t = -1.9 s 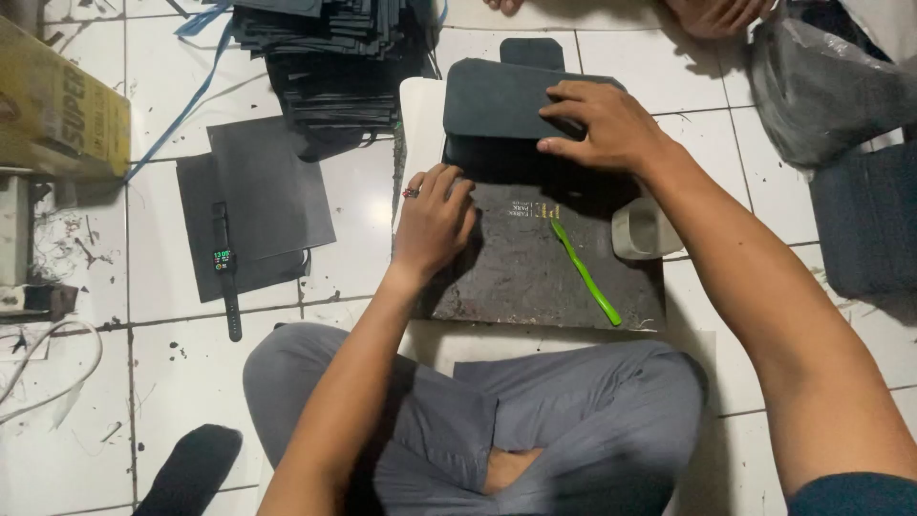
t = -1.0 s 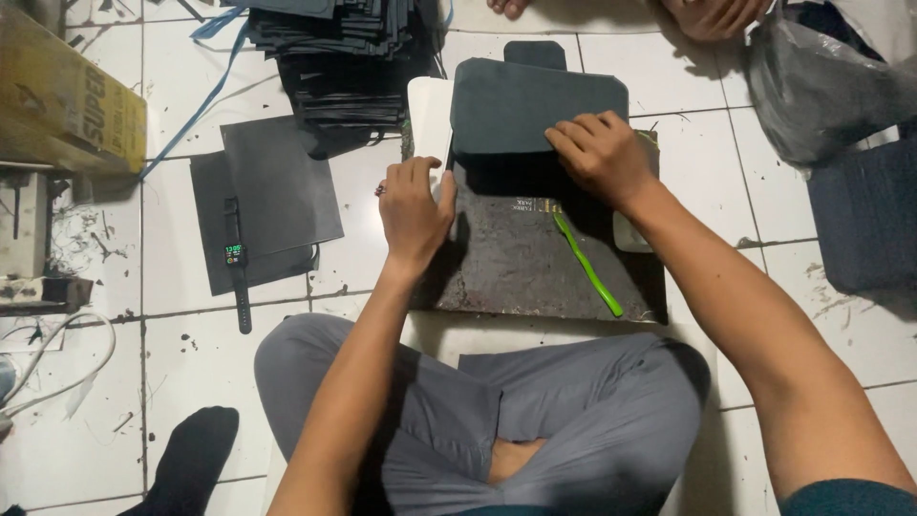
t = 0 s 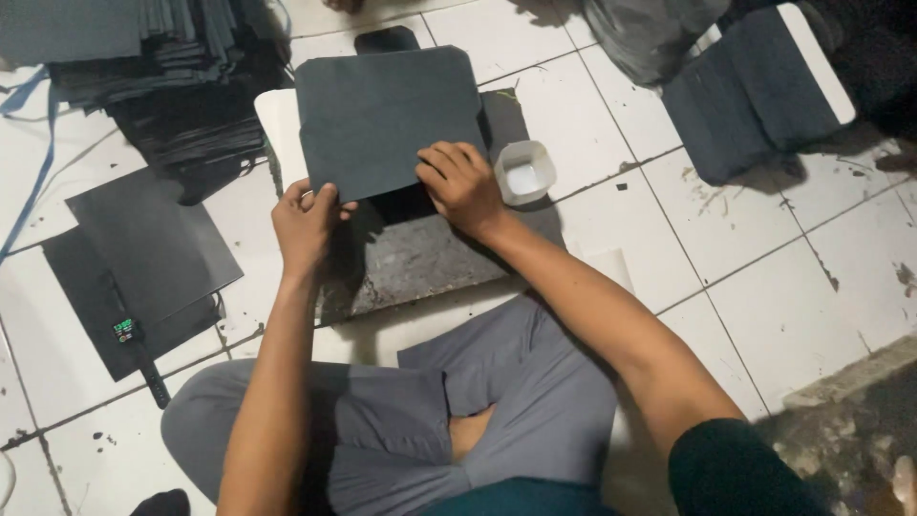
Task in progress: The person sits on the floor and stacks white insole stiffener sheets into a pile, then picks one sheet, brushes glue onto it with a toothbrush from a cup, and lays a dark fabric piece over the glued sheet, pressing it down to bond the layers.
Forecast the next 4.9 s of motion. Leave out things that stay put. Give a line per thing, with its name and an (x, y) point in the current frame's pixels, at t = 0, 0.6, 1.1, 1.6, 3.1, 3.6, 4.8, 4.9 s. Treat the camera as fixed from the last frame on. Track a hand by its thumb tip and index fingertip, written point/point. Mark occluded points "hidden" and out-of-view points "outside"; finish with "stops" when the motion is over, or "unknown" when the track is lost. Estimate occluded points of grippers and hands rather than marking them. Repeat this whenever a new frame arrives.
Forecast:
dark rounded fabric piece: (390, 122) (396, 116) (400, 199) (402, 213) (427, 255) (411, 267) stops
stack of white stiffener sheets: (282, 143) (282, 143) (282, 143) (282, 143) (282, 143) (282, 143) (285, 164) (282, 158)
left hand: (329, 189)/(324, 180) (330, 163)/(325, 143) (345, 239)/(334, 215) (332, 237)/(337, 219) (375, 235)/(378, 220) (320, 217)/(304, 193) (316, 213)/(281, 198) (334, 198)/(279, 191)
right hand: (420, 168)/(420, 166) (445, 140)/(439, 141) (450, 287)/(438, 242) (400, 306)/(373, 257) (521, 235)/(537, 234) (504, 194)/(542, 141) (334, 223)/(341, 197) (319, 195)/(333, 183)

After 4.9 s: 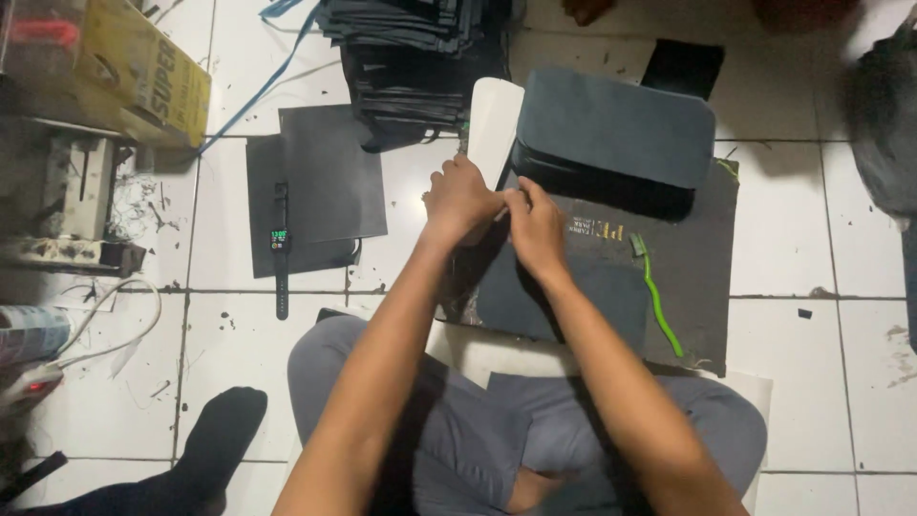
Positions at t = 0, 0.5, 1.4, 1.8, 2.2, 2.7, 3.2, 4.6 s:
stack of white stiffener sheets: (487, 146) (485, 162) (481, 161) (470, 162) (492, 175) (525, 213) (559, 211) (571, 213)
left hand: (508, 197)/(462, 171) (491, 106)/(473, 127) (467, 134)/(468, 122) (486, 148)/(479, 133) (463, 146)/(442, 110) (486, 203)/(483, 178) (508, 215)/(513, 182) (519, 222)/(521, 177)
right hand: (507, 194)/(518, 184) (482, 191)/(506, 167) (481, 166)/(489, 169) (470, 197)/(493, 141) (517, 233)/(532, 188) (552, 247)/(572, 214) (586, 237)/(603, 202) (591, 240)/(617, 196)

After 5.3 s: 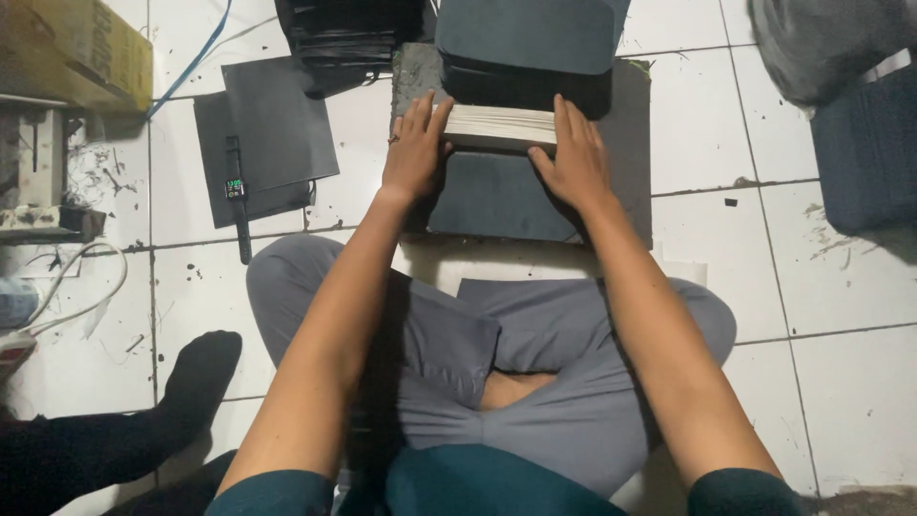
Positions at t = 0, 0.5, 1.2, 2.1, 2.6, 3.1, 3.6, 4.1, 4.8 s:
right hand: (535, 148)/(560, 96) (563, 150)/(571, 113) (553, 155)/(550, 115) (568, 146)/(568, 134) (566, 137)/(566, 134) (564, 140)/(567, 138) (566, 135)/(567, 130) stops

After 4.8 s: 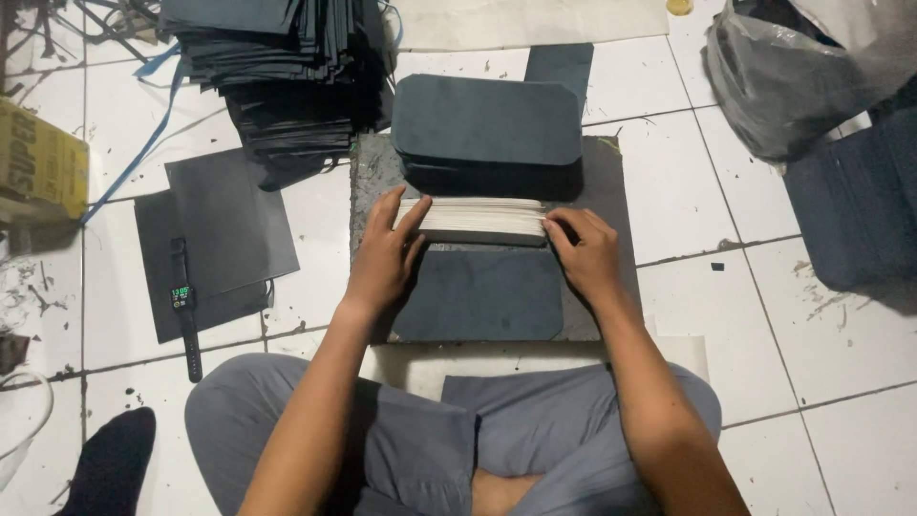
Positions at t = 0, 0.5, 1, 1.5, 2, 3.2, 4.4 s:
single white stiffener sheet: hidden hidden hidden (505, 208) hidden (511, 203) (488, 243)
right hand: (547, 223)/(548, 218) (545, 223)/(547, 218) (549, 219)/(549, 215) (564, 223)/(572, 199) (551, 223)/(549, 215) (588, 209)/(592, 197) (426, 240)/(418, 227)

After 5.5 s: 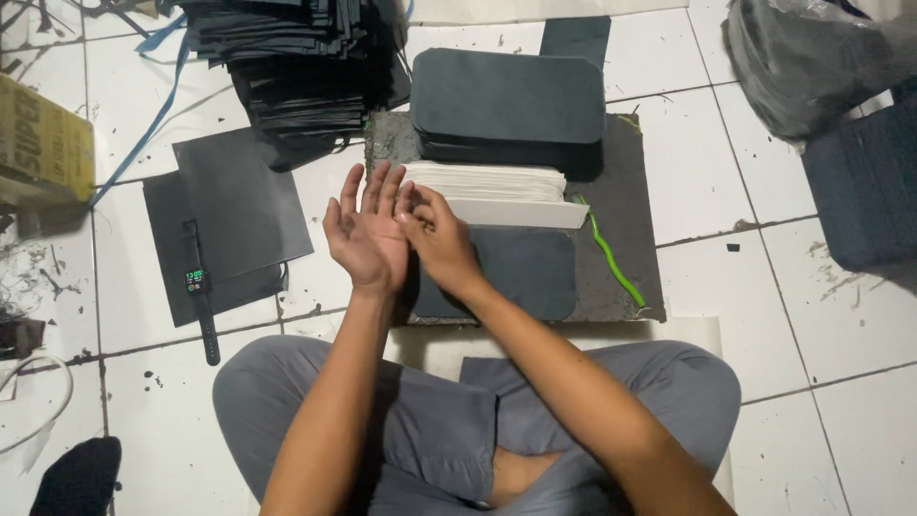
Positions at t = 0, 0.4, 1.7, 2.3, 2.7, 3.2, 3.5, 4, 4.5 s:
black smartwatch: (195, 280) (195, 280) (248, 347) hidden hidden hidden hidden hidden hidden
left hand: (331, 199)/(359, 166) (244, 251)/(289, 186) (268, 350)/(244, 346) (278, 459)/(273, 466) (231, 395)/(235, 410) (316, 298)/(313, 258) (266, 311)/(267, 274) (268, 515)/(278, 469) (273, 509)/(275, 498)
right hand: (403, 217)/(413, 189) (344, 225)/(340, 220) (270, 341)/(261, 330) (454, 336)/(437, 326) (507, 322)/(496, 318) (592, 237)/(581, 233) (613, 224)/(604, 217) (563, 219)/(567, 198) (555, 221)/(573, 176)

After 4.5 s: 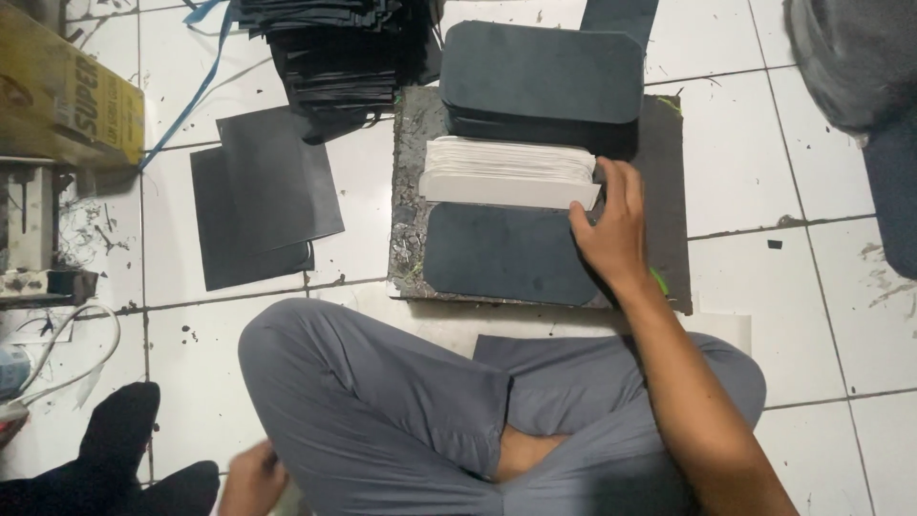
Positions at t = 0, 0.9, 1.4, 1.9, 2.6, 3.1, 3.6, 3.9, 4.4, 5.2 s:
stack of white stiffener sheets: (510, 163) (524, 180) (523, 179) (523, 180) (520, 178) (519, 178) (518, 180) (516, 178) (487, 183) (514, 172)
single white stiffener sheet: hidden hidden hidden hidden hidden (543, 166) (557, 165) (636, 152) (532, 211) hidden
left hand: (284, 466)/(286, 456) (471, 205)/(460, 146) (468, 198)/(461, 150) (463, 200)/(461, 155) (471, 206)/(463, 150) (471, 205)/(460, 150) (471, 205)/(459, 150) (465, 200)/(458, 151) (469, 203)/(461, 156) (469, 199)/(461, 146)
right hand: (575, 206)/(596, 159) (578, 216)/(619, 150) (574, 211)/(594, 161) (609, 189)/(601, 176) (605, 182)/(604, 179) (616, 180)/(618, 165) (647, 156)/(641, 159) (758, 127)/(767, 118) (474, 165)/(458, 168) (562, 205)/(581, 151)

